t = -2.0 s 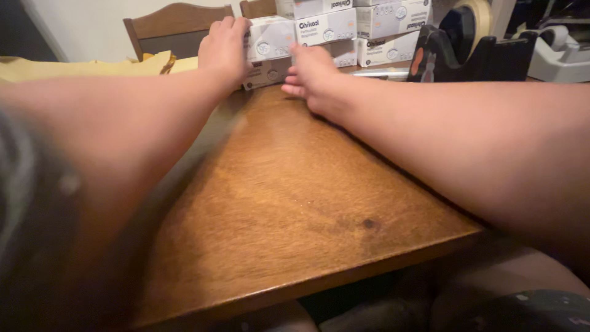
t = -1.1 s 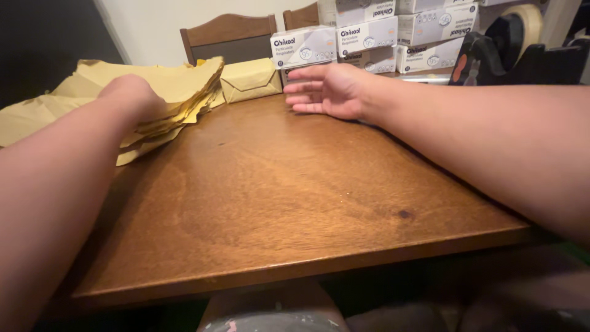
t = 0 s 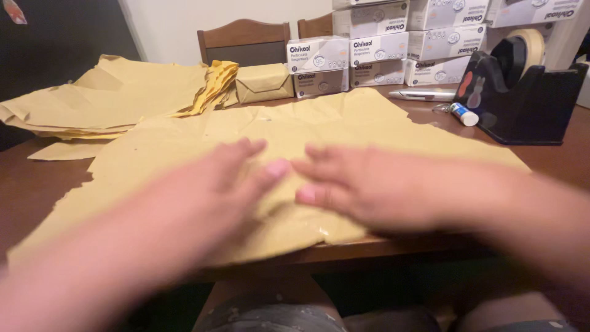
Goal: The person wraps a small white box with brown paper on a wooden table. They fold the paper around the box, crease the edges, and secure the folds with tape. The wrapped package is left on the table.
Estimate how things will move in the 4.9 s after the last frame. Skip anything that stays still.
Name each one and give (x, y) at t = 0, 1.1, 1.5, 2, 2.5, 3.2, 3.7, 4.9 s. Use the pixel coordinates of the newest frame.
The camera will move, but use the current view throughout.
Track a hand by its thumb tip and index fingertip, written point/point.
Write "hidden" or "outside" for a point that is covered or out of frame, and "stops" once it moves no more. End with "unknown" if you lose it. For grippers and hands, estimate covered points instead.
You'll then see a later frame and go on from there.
sheet of brown wrapping paper: (281, 166) (320, 166) (313, 168) (329, 167) (322, 159) (317, 166) (313, 171) (321, 167)
left hand: (274, 173)/(259, 154) (228, 177)/(196, 154) (174, 179)/(157, 157) (299, 157)/(275, 134) (302, 121)/(288, 115) (269, 123)/(261, 115) (242, 127)/(232, 110) (288, 175)/(262, 150)
right hand: (299, 199)/(291, 161) (351, 150)/(348, 127) (393, 136)/(394, 117) (401, 127)/(400, 112) (323, 122)/(322, 112) (366, 109)/(370, 101) (356, 117)/(361, 106) (379, 171)/(374, 140)

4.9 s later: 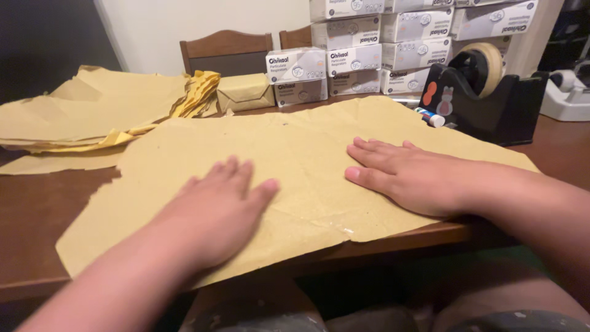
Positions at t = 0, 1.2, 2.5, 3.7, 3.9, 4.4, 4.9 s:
sheet of brown wrapping paper: (300, 175) (287, 167) (272, 168) (292, 167) (286, 162) (284, 167) (280, 165)
left hand: (269, 184)/(244, 160) (246, 202)/(239, 175) (86, 226)/(41, 195) (236, 184)/(215, 172) (328, 177)/(307, 150) (240, 192)/(240, 168) (274, 187)/(267, 147)
right hand: (356, 178)/(352, 149) (353, 188)/(342, 155) (367, 182)/(366, 154) (385, 170)/(391, 162) (329, 186)/(320, 155) (383, 173)/(375, 146) (340, 166)/(335, 140)

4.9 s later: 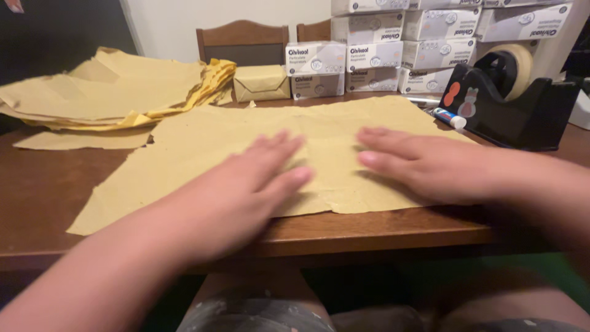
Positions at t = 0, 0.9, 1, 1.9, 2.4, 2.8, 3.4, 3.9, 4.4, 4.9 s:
white respirator box: (315, 58) (319, 58) (314, 57) (320, 159) (360, 164) (366, 163) (353, 182) (361, 179) (350, 175) (340, 176)
sheet of brown wrapping paper: (304, 157) (307, 154) (297, 153) (260, 181) (323, 195) (321, 163) (329, 164) (328, 167) (321, 163) (318, 163)
left hand: (300, 178)/(293, 138) (356, 182)/(335, 151) (334, 177)/(335, 140) (136, 139)/(102, 101) (355, 91)/(355, 64) (332, 124)/(317, 107) (361, 131)/(333, 109) (363, 130)/(340, 108) (357, 133)/(346, 107) (346, 138)/(340, 110)
right hand: (365, 162)/(360, 137) (336, 76)/(329, 43) (331, 75)/(339, 53) (337, 199)/(314, 140) (346, 179)/(352, 125) (365, 178)/(367, 129) (377, 176)/(373, 115) (375, 171)/(380, 112) (381, 176)/(369, 116) (369, 177)/(373, 115)

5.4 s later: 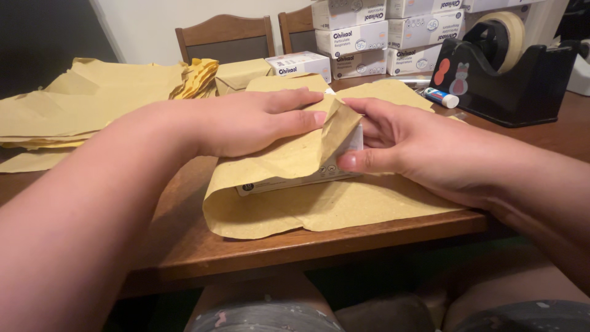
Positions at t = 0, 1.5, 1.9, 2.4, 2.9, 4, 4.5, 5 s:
white respirator box: (324, 166) (346, 163) (350, 163) (351, 166) (347, 167) hidden hidden hidden
sheet of brown wrapping paper: (295, 157) (310, 163) (329, 159) (305, 153) (306, 148) (284, 159) (300, 157) (326, 151)
left hand: (320, 121)/(314, 95) (324, 140)/(313, 125) (329, 141)/(317, 125) (294, 56)/(330, 109) (284, 102)/(272, 116) (231, 127)/(236, 137) (280, 136)/(274, 103) (313, 120)/(311, 105)
right hand: (343, 162)/(318, 115) (439, 126)/(467, 65) (468, 67)/(477, 31) outside/(303, 13) outside/(297, 43) (328, 104)/(315, 107) (326, 112)/(322, 107) (341, 109)/(334, 108)

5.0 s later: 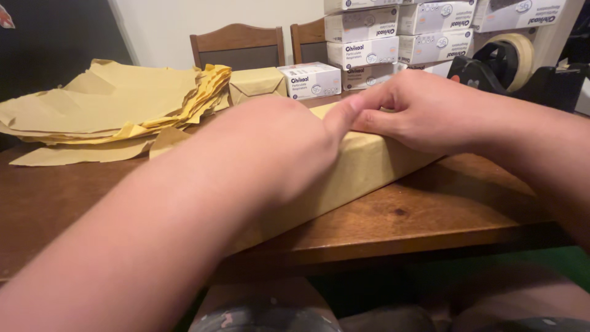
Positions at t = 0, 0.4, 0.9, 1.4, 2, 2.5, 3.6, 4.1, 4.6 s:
sheet of brown wrapping paper: (336, 161) (320, 162) (327, 164) (331, 157) (326, 155) stops
piece of clear tape: hidden hidden hidden hidden hidden hidden (545, 61) (551, 67) (547, 77)
left hand: (327, 132)/(324, 117) (294, 117)/(264, 143) (331, 134)/(292, 154) (325, 133)/(281, 149) (323, 131)/(278, 150) (321, 128)/(280, 150) (324, 125)/(282, 153) (323, 127)/(281, 156) (318, 132)/(278, 159)
right hand: (353, 122)/(345, 121) (335, 121)/(327, 120) (326, 114)/(319, 106) (517, 31)/(517, 34) (550, 65)/(554, 78) (536, 65)/(544, 74) (554, 46)/(550, 52) (557, 67)/(557, 90) (551, 83)/(554, 96)

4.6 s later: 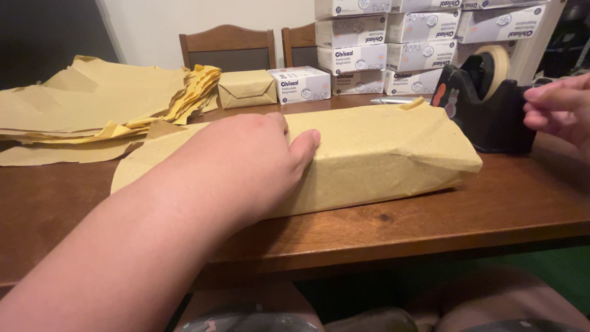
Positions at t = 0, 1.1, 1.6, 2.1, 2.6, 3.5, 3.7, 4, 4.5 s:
sheet of brown wrapping paper: (313, 159) (303, 160) (308, 163) (307, 166) (305, 162) (276, 167) (306, 150) (296, 155) (304, 149)
piece of clear tape: (526, 88) hidden (298, 105) (290, 115) hidden hidden hidden hidden hidden
left hand: (308, 137)/(268, 162) (311, 141)/(281, 141) (315, 137)/(282, 124) (311, 137)/(283, 115) (305, 142)/(275, 132) (225, 144)/(225, 121) (245, 165)/(265, 122) (289, 207)/(308, 131) (311, 190)/(297, 134)
right hand: (530, 94)/(533, 106) (505, 88)/(509, 107) (303, 107)/(313, 114) (295, 123)/(302, 124) (297, 104)/(317, 93) (346, 129)/(342, 113) (391, 118)/(375, 124) (396, 182)/(370, 106) (417, 145)/(380, 133)

